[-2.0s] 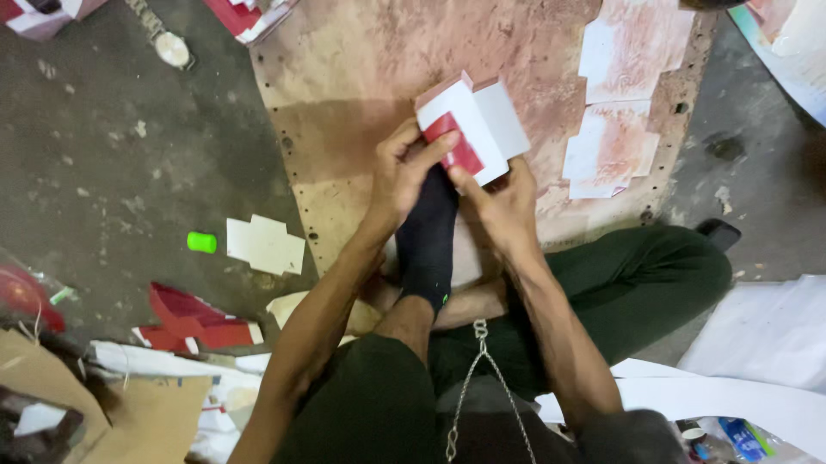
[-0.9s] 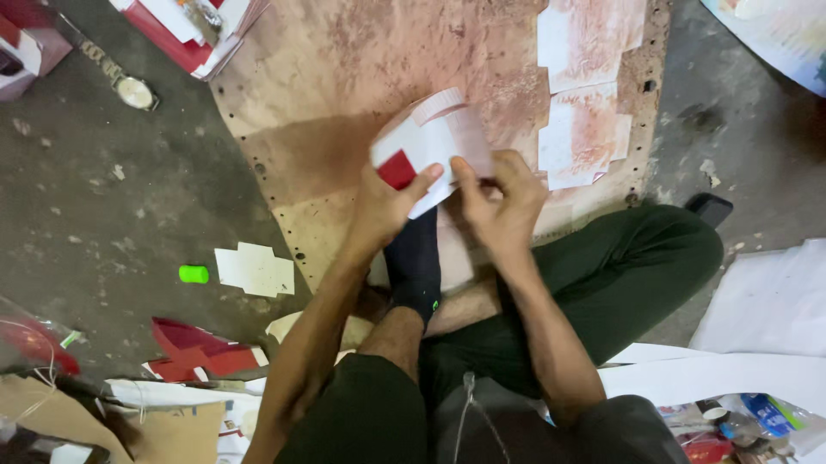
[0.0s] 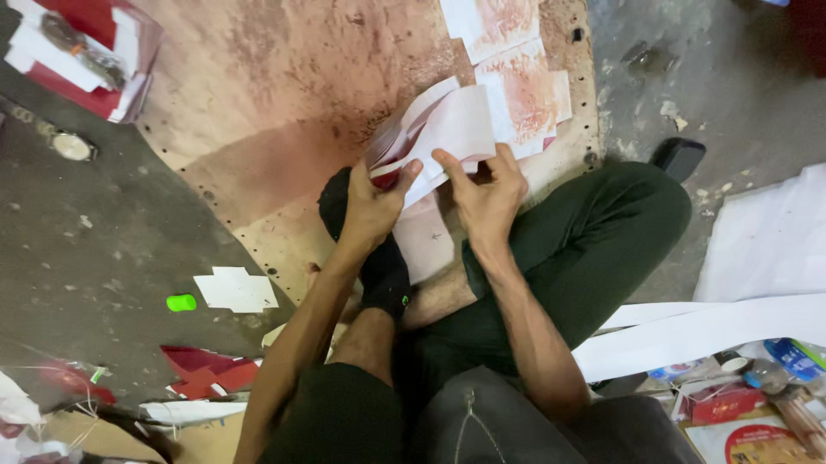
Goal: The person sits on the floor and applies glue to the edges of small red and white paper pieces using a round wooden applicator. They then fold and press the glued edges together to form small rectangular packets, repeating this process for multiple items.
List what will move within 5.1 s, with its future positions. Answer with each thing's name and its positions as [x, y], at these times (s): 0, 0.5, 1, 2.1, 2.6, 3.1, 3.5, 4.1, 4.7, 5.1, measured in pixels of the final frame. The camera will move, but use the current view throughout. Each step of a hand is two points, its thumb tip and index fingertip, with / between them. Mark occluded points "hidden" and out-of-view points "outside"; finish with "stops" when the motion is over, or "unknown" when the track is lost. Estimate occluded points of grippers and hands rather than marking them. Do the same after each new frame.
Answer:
stack of red and white paper pieces: [432, 139] [436, 106] [410, 136] [373, 123] [383, 133] stops
round wooden glue brush: hidden hidden hidden hidden hidden hidden outside [574, 41] [442, 164] [442, 108]
left hand: [418, 167]/[409, 150] [426, 154]/[419, 131] [416, 173]/[423, 143] [427, 164]/[428, 126] [427, 168]/[429, 133] [419, 173]/[421, 142] [418, 163]/[422, 131] [425, 167]/[395, 99] [420, 166]/[381, 87] [427, 177]/[399, 112]
right hand: [437, 158]/[460, 149] [439, 142]/[457, 124] [441, 132]/[494, 88] [459, 114]/[513, 52] [475, 78]/outside outside outside unknown

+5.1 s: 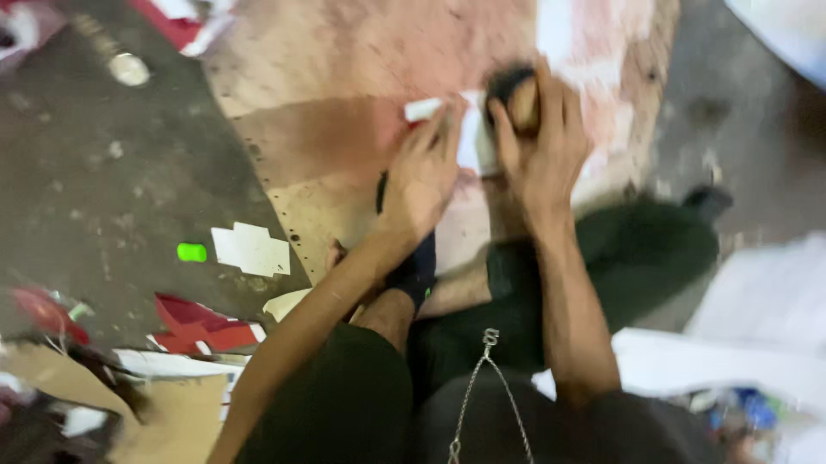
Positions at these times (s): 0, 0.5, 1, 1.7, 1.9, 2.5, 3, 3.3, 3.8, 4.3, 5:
stack of red and white paper pieces: [475, 131] [475, 131] [475, 131] [475, 131] [475, 131] [475, 131] [475, 131] [475, 131] [475, 131] [472, 131] [524, 136]
round wooden glue brush: [518, 101] [585, 103] [770, 16] [487, 140] [507, 119] [554, 116] [631, 147] [566, 140] [503, 169] [755, 2] [757, 6]
left hand: [464, 170]/[455, 100] [457, 175]/[482, 147] [445, 173]/[478, 137] [457, 161]/[445, 82] [451, 160]/[457, 93] [454, 161]/[487, 126] [443, 169]/[490, 133] [448, 170]/[488, 131] [446, 168]/[444, 90] [447, 150]/[472, 106] [344, 69]/[332, 2]
right hand: [496, 133]/[532, 93] [549, 129]/[570, 94] [783, 4]/outside [483, 153]/[514, 117] [485, 129]/[523, 94] [551, 130]/[584, 95] [576, 159]/[623, 134] [544, 116]/[602, 84] [475, 149]/[515, 118] [726, 29]/outside [480, 171]/[529, 96]

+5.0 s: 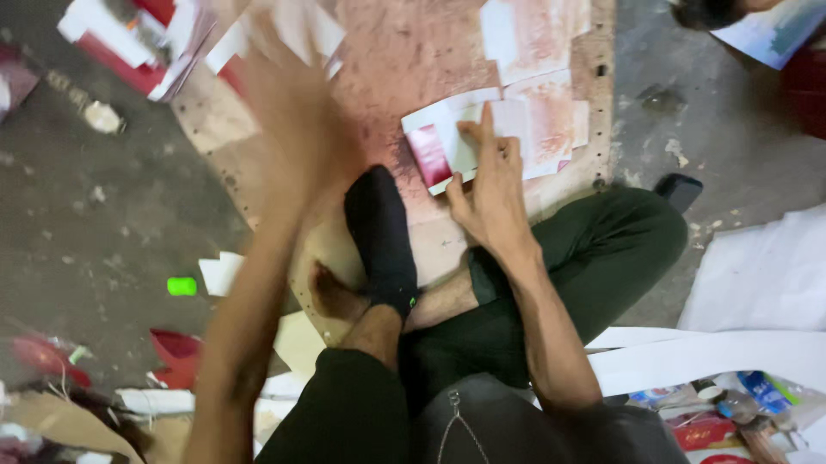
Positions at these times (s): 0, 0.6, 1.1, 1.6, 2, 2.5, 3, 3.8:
stack of red and white paper pieces: [458, 139] [503, 140] [415, 179] [359, 146] [337, 170] [335, 123] [366, 155] [357, 155]
stack of red and white paper pieces: [274, 49] [261, 61] stops
left hand: [309, 92]/[289, 32] [447, 155]/[449, 118] [410, 191]/[406, 164] [396, 187]/[390, 146] [371, 202]/[364, 175] [379, 177]/[367, 142] [387, 194]/[387, 197] [388, 179]/[371, 144]
right hand: [453, 179]/[489, 104] [473, 160]/[505, 143] [446, 163]/[453, 163] [424, 169]/[448, 142] [480, 216]/[476, 202] [441, 202]/[441, 186] [433, 207]/[436, 194] [451, 173]/[451, 153]

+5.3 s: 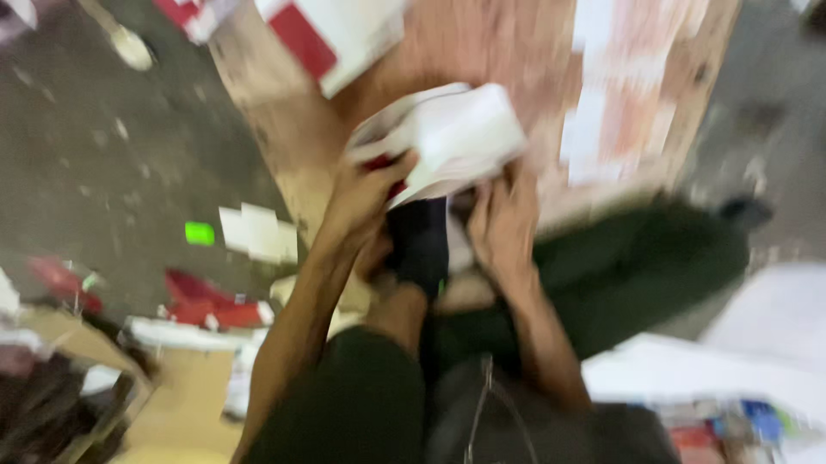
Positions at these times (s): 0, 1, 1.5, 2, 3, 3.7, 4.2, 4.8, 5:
stack of red and white paper pieces: [441, 142] [448, 151] [449, 161] [448, 157] [410, 121] [405, 116] [426, 111] [448, 143] [433, 155]
left hand: [432, 174]/[418, 157] [411, 143]/[410, 123] [414, 166]/[411, 128] [423, 152]/[407, 122] [413, 149]/[405, 132] [415, 156]/[404, 131] [423, 165]/[398, 143] [401, 133]/[396, 118] [391, 131]/[373, 105]
right hand: [487, 197]/[493, 185] [494, 183]/[493, 157] [492, 171]/[502, 141] [480, 171]/[484, 141] [470, 184]/[472, 170] [464, 179]/[468, 159] [468, 179]/[474, 166] [471, 164]/[479, 132] [477, 226]/[473, 215]

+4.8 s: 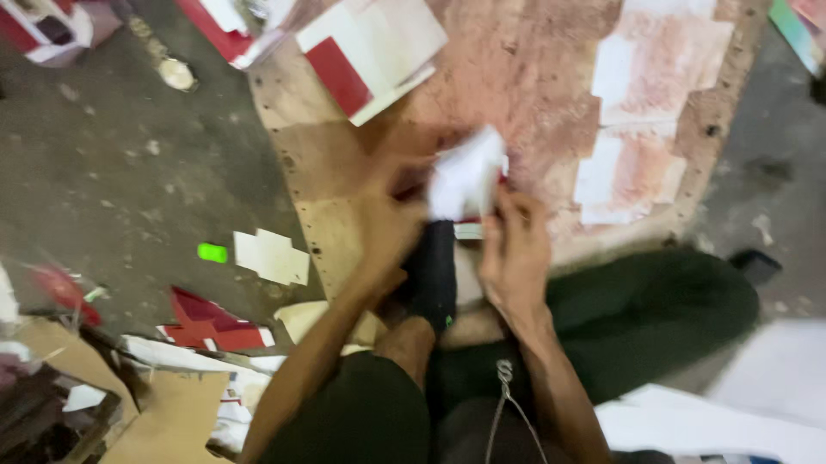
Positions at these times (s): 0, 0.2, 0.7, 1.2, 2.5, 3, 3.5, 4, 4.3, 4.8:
stack of red and white paper pieces: [462, 180] [448, 190] [469, 215] [439, 207] [415, 180] [457, 197] [457, 194] [460, 193] [456, 200] [457, 201]
left hand: [417, 168]/[412, 153] [410, 165]/[394, 141] [432, 189]/[430, 178] [396, 192]/[382, 174] [374, 192]/[373, 178] [426, 185]/[416, 163] [423, 177]/[414, 158] [424, 183]/[409, 154] [422, 209]/[407, 203] [424, 203]/[414, 177]
right hand: [485, 201]/[494, 172] [487, 260]/[483, 249] [499, 239]/[505, 210] [468, 233]/[482, 215] [488, 242]/[486, 211] [496, 202]/[494, 175] [489, 203]/[489, 178] [485, 212]/[491, 193] [499, 216]/[503, 207] [477, 226]/[485, 203]

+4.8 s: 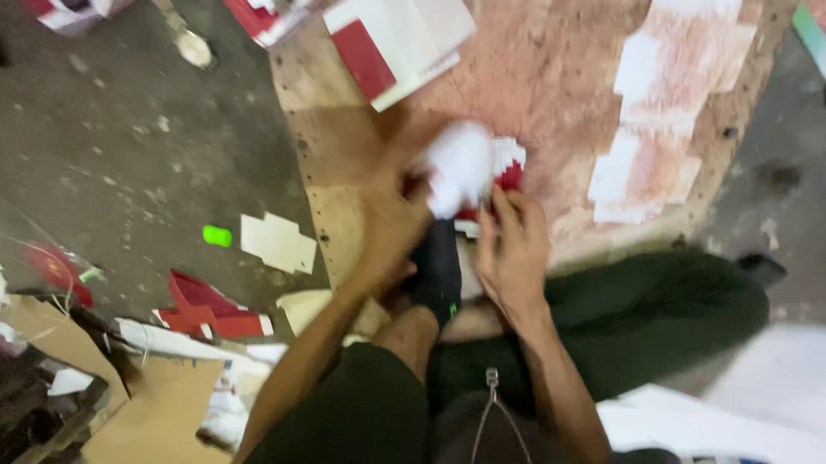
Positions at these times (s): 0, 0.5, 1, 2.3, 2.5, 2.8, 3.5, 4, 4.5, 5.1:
stack of red and white paper pieces: [465, 173] [462, 167] [458, 156] [467, 178] [460, 175] [470, 192] [487, 153] [465, 170] [455, 217] [455, 217]
stack of red and white paper pieces: [398, 44] [398, 44] [398, 44] [398, 44] [398, 44] [398, 44] [398, 44] [398, 44] [371, 41] [453, 207]
left hand: [429, 175]/[419, 148] [423, 174]/[414, 148] [417, 163]/[409, 150] [437, 167]/[418, 168] [437, 173]/[421, 150] [455, 182]/[435, 175] [468, 175]/[450, 143] [484, 198]/[483, 147] [403, 81]/[394, 60] [440, 188]/[440, 155]
right hand: [485, 199]/[494, 175] [477, 205]/[486, 178] [478, 203]/[489, 174] [490, 193]/[496, 168] [495, 198]/[491, 183] [485, 198]/[495, 169] [487, 200]/[493, 179] [538, 166]/[540, 130] [438, 51]/[477, 19] [493, 183]/[499, 164]

